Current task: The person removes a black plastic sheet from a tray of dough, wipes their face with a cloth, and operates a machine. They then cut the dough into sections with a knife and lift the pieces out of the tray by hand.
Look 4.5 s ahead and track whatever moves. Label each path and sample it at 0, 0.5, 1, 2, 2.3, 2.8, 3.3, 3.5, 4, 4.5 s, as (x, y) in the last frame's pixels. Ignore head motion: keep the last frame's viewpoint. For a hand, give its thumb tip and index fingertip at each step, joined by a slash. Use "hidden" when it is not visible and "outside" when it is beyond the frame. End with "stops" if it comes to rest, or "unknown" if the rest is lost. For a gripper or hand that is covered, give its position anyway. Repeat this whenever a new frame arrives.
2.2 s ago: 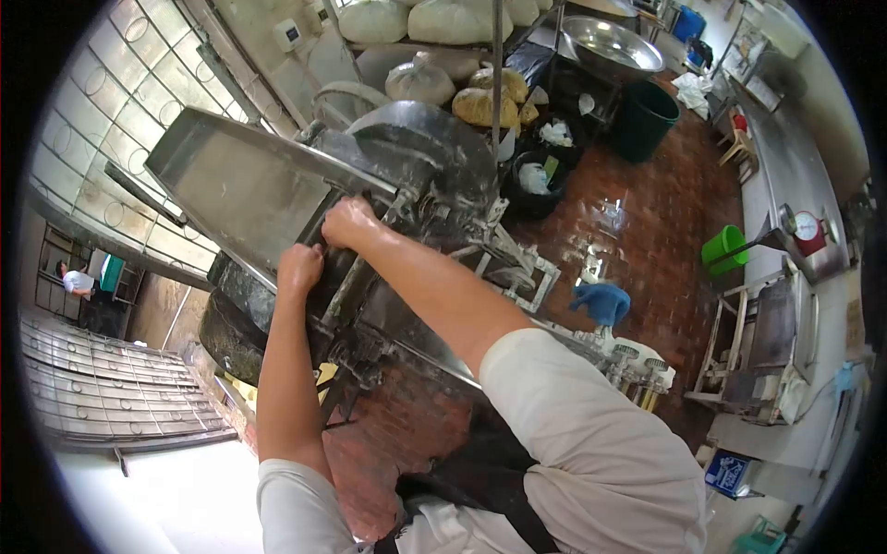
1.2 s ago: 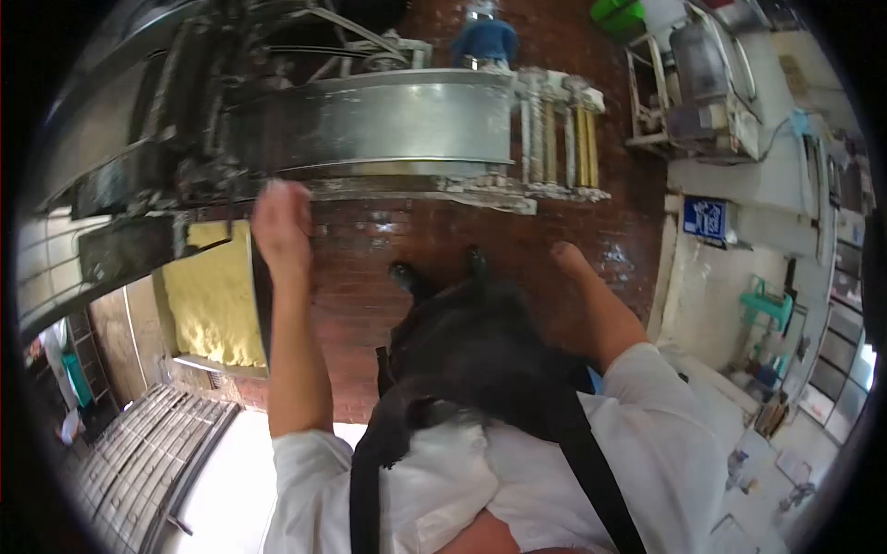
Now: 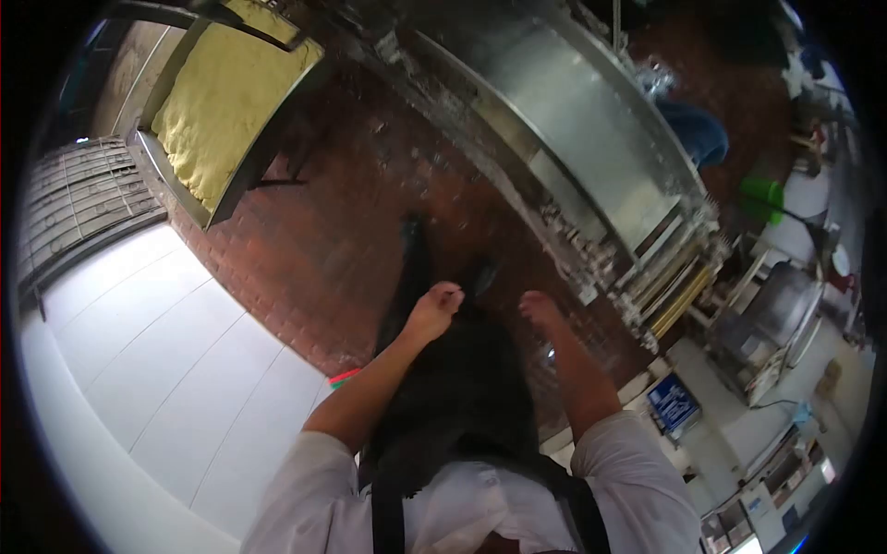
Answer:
left hand: (459, 295)/(456, 294) (114, 45)/(145, 80) unknown
right hand: (526, 298)/(521, 298) (518, 177)/(512, 164) unknown

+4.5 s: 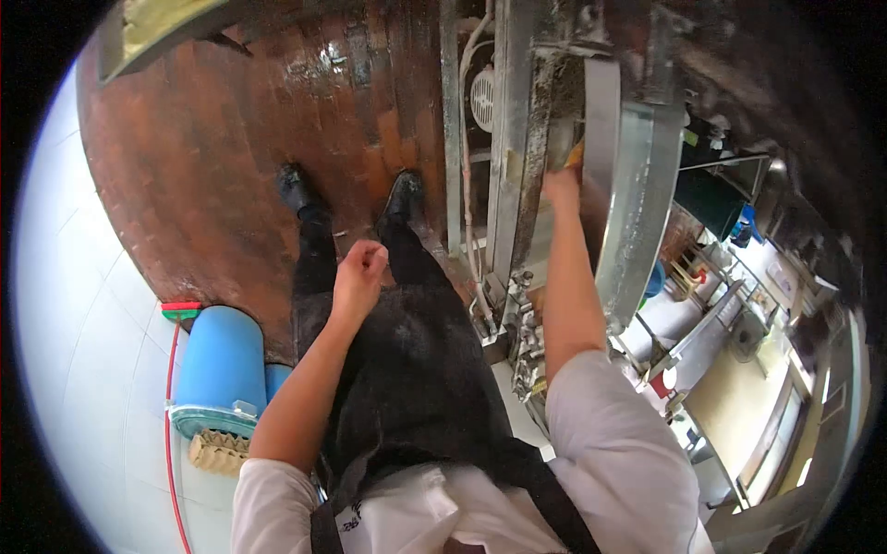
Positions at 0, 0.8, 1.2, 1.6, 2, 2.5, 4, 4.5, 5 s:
knife with orange-yellow handle: (574, 155) (499, 75) outside hidden hidden hidden outside hidden hidden
left hand: (382, 252)/(379, 252) (165, 264)/(174, 262) unknown
right hand: (550, 169)/(555, 168) (523, 257)/(535, 253) (338, 47)/(389, 25) unknown

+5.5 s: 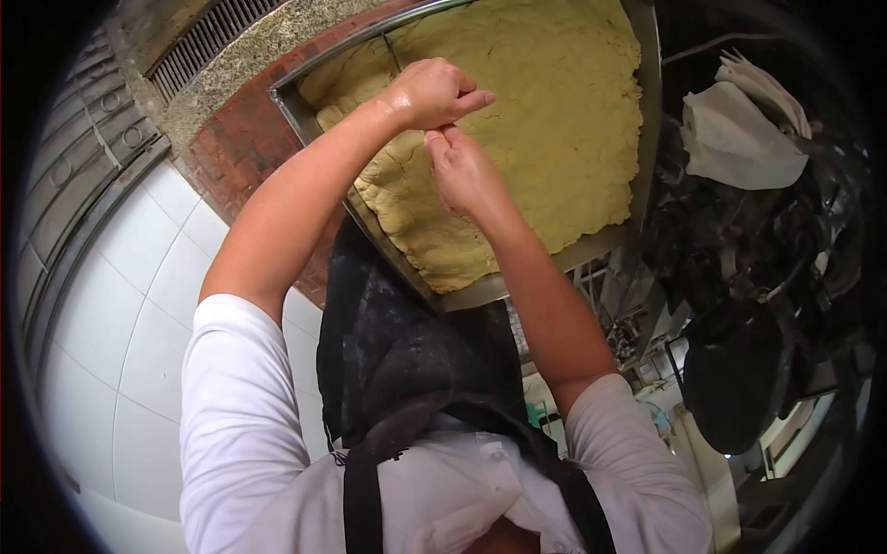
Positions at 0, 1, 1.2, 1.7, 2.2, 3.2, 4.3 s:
knife with orange-yellow handle: (398, 68) (515, 322) (547, 342) (521, 63) (495, 32) (563, 288) (511, 48)
left hand: (494, 97)/(451, 104) (545, 309)/(531, 311) (575, 316)/(557, 319) (610, 103)/(565, 103) (580, 57)/(543, 68) (584, 269)/(576, 271) (598, 91)/(557, 85)
right hand: (433, 133)/(426, 132) (514, 331)/(519, 321) (542, 351)/(544, 333) (555, 132)/(543, 134) (525, 88)/(522, 100) (563, 291)/(566, 283) (548, 114)/(533, 110)

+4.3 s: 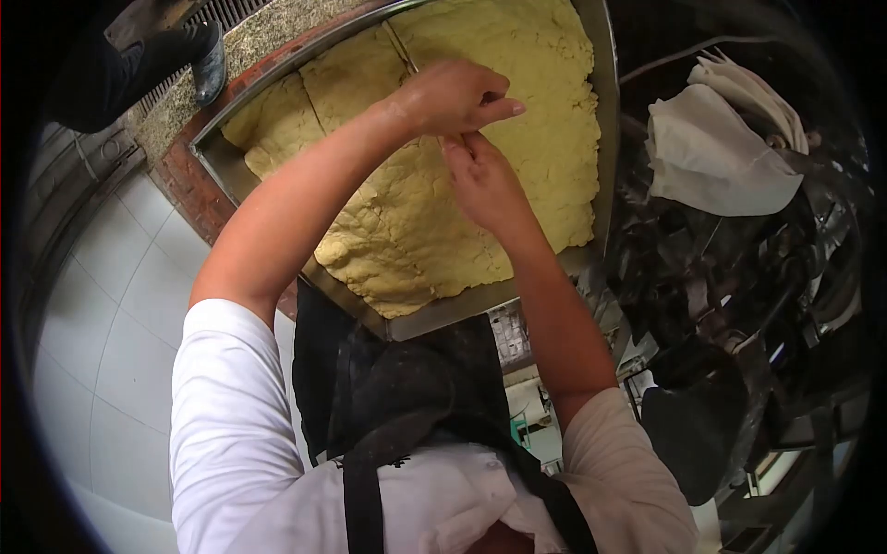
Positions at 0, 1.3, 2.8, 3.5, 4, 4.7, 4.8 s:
knife with orange-yellow handle: (412, 66) (509, 291) (524, 36) hidden hidden (563, 98) (552, 68)
left hand: (518, 108)/(474, 104) (547, 306)/(531, 309) (589, 77)/(555, 72) (569, 240)/(561, 240) (573, 303)/(565, 302) (638, 158)/(610, 155) (628, 123)/(597, 118)
right hand: (450, 141)/(443, 135) (510, 331)/(516, 322) (539, 93)/(536, 95) (546, 258)/(547, 251) (549, 315)/(552, 309) (580, 187)/(573, 172) (572, 147)/(564, 135)

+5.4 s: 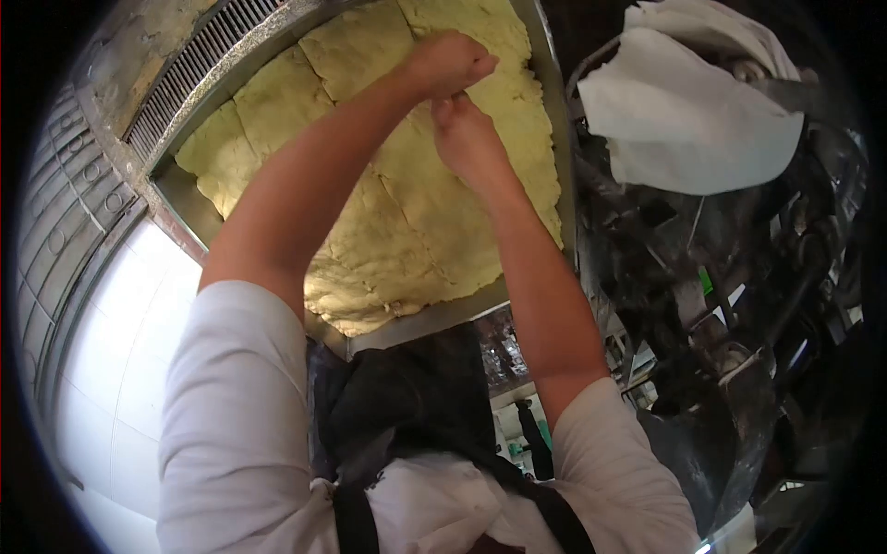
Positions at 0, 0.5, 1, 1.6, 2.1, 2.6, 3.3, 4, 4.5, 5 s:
knife with orange-yellow handle: (491, 210) (512, 278) (465, 106) hidden hidden (441, 82) (479, 173) (382, 149) (317, 87) (426, 244)
left hand: (501, 65)/(463, 72) (545, 300)/(538, 299) (565, 168)/(548, 170) (500, 56)/(465, 67) (555, 302)/(545, 299) (544, 124)/(508, 130) (528, 199)/(510, 199) (488, 190)/(466, 198) (405, 107)/(376, 121) (467, 269)/(457, 271)
right hand: (440, 104)/(447, 104) (515, 317)/(520, 309) (509, 219)/(505, 197) (442, 98)/(445, 98) (522, 324)/(526, 315) (481, 168)/(482, 154) (491, 237)/(491, 222) (429, 257)/(437, 228) (342, 157)/(361, 149) (432, 302)/(438, 290)

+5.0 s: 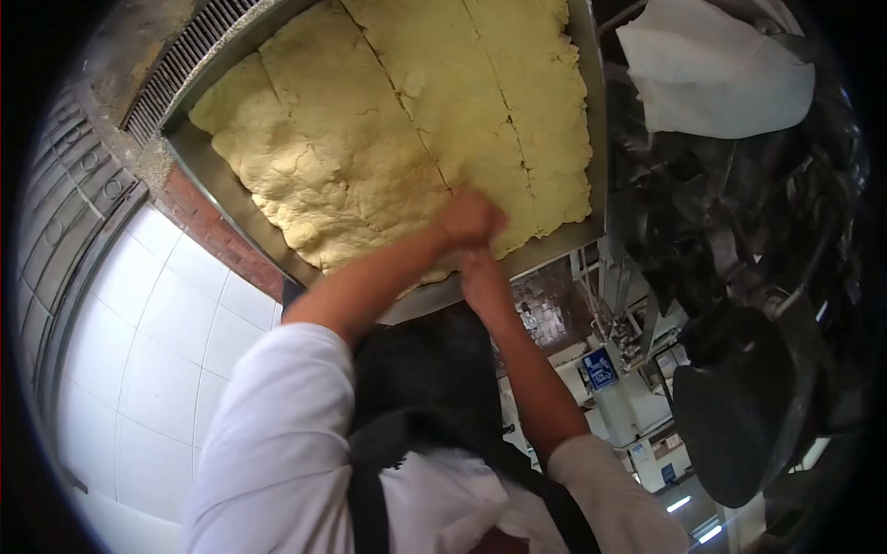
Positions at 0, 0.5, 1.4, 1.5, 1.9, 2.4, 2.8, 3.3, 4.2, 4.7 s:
knife with orange-yellow handle: (455, 198) (538, 309) (376, 50) (417, 123) (355, 110) (258, 99) (266, 96) (397, 255) (341, 45) (346, 49)
left hand: (499, 224)/(487, 227) (576, 270)/(548, 270) (462, 77)/(424, 85) (482, 150)/(456, 152) (559, 300)/(545, 304) (346, 102)/(316, 121) (335, 103)/(308, 117) (445, 282)/(435, 284) (442, 58)/(402, 75) (448, 50)/(413, 74)
right hand: (463, 258)/(468, 247) (523, 312)/(530, 280) (404, 118)/(411, 119) (437, 188)/(441, 182) (519, 339)/(520, 331) (290, 164)/(302, 147) (287, 160)/(301, 154) (406, 315)/(414, 312) (378, 109)/(391, 107) (379, 108)/(392, 105)

